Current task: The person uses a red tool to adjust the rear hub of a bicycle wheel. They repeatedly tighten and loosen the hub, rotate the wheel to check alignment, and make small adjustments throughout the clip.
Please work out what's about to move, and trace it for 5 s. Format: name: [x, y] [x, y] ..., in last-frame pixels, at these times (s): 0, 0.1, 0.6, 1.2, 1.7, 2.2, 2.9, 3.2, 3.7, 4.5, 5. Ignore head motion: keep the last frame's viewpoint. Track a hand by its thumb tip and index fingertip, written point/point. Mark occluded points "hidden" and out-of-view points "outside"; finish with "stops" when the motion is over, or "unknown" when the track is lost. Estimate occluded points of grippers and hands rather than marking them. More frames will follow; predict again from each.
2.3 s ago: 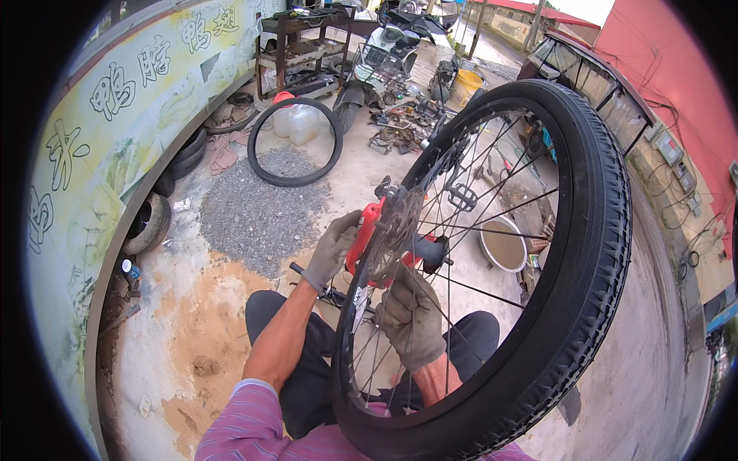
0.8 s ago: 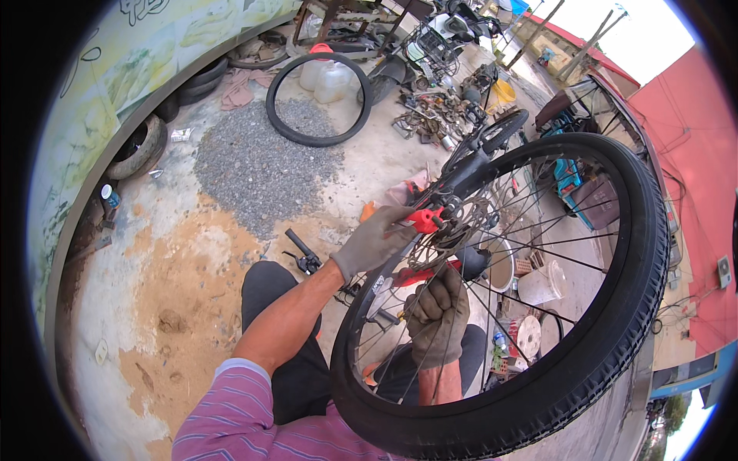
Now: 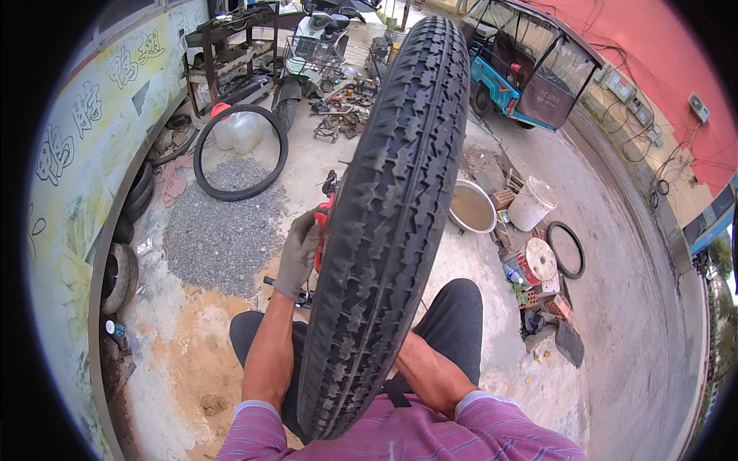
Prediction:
black spoked bicycle wheel with disc rotor: [386, 225] [361, 227] [406, 226] [418, 225] [419, 229] [415, 228] [301, 228] [286, 232] [285, 232] [271, 239] [286, 233]
right hand: [348, 250]/[347, 261] [349, 249]/[350, 261] [362, 252]/[351, 257] [376, 246]/[354, 244] [376, 243]/[361, 249] [370, 245]/[343, 252] [406, 236]/[386, 249] [403, 226]/[389, 238] [385, 233]/[374, 239] [385, 234]/[373, 239] [390, 229]/[376, 235]

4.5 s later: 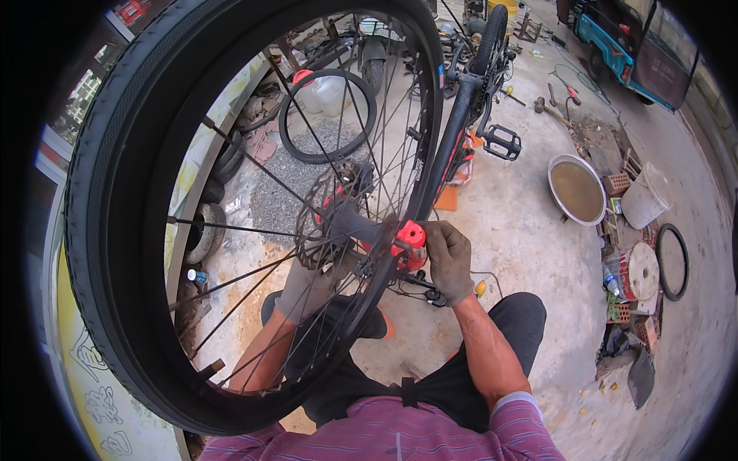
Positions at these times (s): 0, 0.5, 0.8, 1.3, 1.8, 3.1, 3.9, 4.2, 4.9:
black spoked bicycle wheel with disc rotor: [306, 221] [323, 215] [420, 212] [477, 220] [467, 253] [527, 289] [395, 266] stops
left hand: [345, 265]/[345, 243] [313, 239]/[315, 220] [295, 218]/[308, 208] [293, 225]/[305, 223] [369, 198]/[371, 197] [410, 225]/[414, 224] [324, 192]/[330, 192] [299, 297]/[308, 297] [336, 345]/[336, 338]
right hand: [431, 228]/[419, 231] [439, 221]/[425, 226] [457, 199]/[443, 199] [472, 158]/[464, 162] [481, 183]/[480, 194] [501, 436]/[524, 434] [420, 349]/[411, 356] [373, 341]/[364, 345] [345, 324]/[332, 325]

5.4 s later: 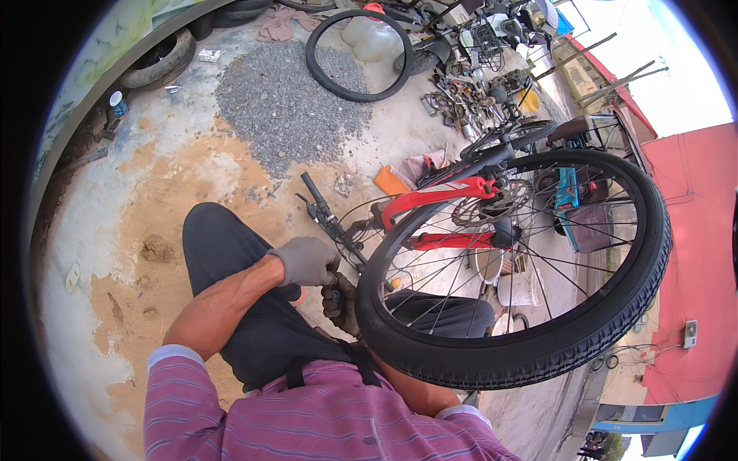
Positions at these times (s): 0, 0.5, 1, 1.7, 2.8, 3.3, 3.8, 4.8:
left hand: [329, 281]/[328, 270] [397, 203]/[396, 199] [471, 183]/[473, 183] [483, 188]/[486, 182] [480, 196]/[489, 188] [393, 143]/[397, 153] [330, 268]/[334, 262] [473, 185]/[472, 183]
right hand: [336, 274]/[330, 282] [346, 278]/[340, 281] [352, 283]/[344, 286] [356, 284]/[349, 288] [359, 290]/[351, 294] [360, 289]/[348, 282] [344, 264]/[326, 265] unknown

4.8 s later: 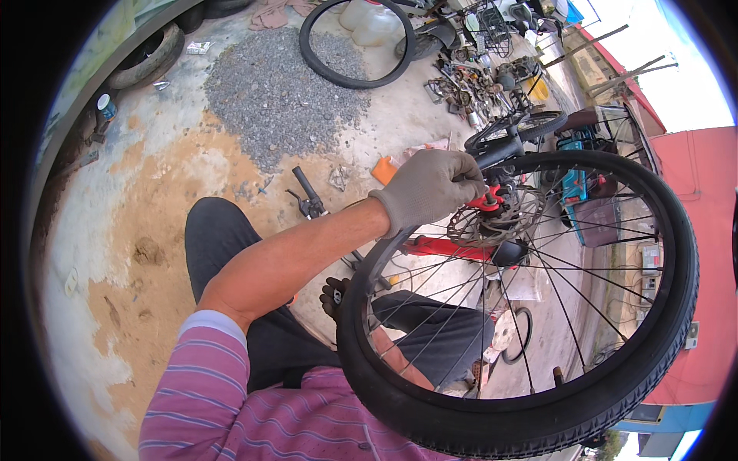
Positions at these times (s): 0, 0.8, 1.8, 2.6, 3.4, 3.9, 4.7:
small silver axle nut: hidden hidden [424, 177] [487, 197] [484, 190] stops
left hand: [475, 191]/[474, 188] [487, 196]/[486, 194] [417, 172]/[435, 165] [481, 191]/[493, 191] [487, 202]/[494, 194] [482, 199]/[489, 193] [488, 205]/[499, 194]

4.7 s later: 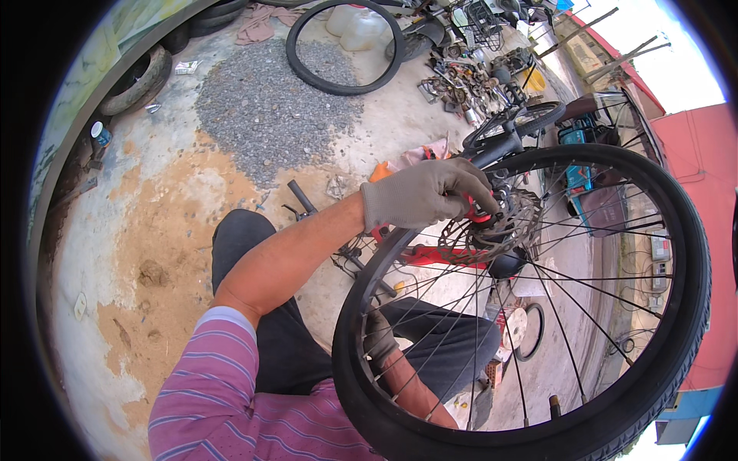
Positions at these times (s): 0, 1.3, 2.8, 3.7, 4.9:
left hand: [480, 214]/[492, 201] [475, 210]/[488, 201] [477, 211]/[481, 204] [443, 176]/[446, 161] [364, 317]/[368, 303]
right hand: [363, 309]/[355, 308] [361, 310]/[354, 309] [363, 308]/[353, 302] [367, 292]/[365, 275] [361, 310]/[351, 298]

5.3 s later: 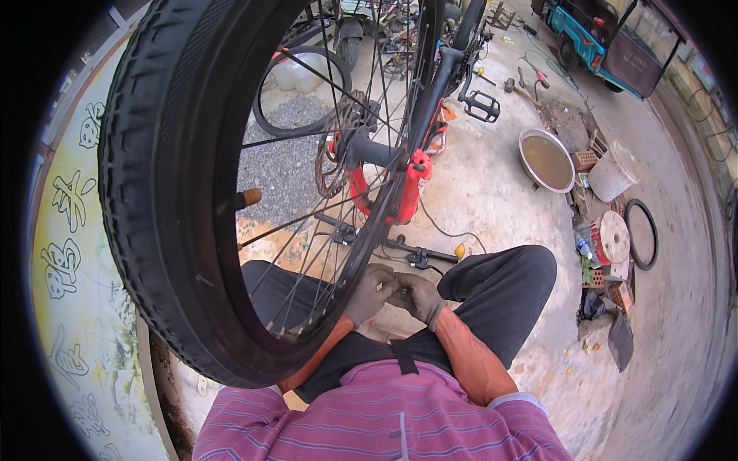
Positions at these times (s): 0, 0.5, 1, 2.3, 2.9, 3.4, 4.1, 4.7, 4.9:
small silver axle nut: hidden hidden hidden hidden [427, 282] [408, 279] [406, 277] stops
thin metal washer: hidden hidden [440, 164] [421, 168] hidden hidden hidden hidden hidden
left hand: [395, 286]/[392, 283] [396, 285]/[395, 275] [397, 290]/[401, 283] [399, 289]/[401, 285] [409, 286]/[413, 267] [405, 279]/[409, 274] [408, 281]/[411, 274] [408, 280]/[411, 269] [406, 280]/[410, 266]
right hand: [398, 280]/[386, 276] [409, 267]/[405, 266] [440, 172]/[440, 160] [419, 177]/[423, 164] [441, 257]/[420, 260] [415, 273]/[402, 270] [414, 274]/[406, 276] [415, 273]/[404, 276] [414, 269]/[402, 270]

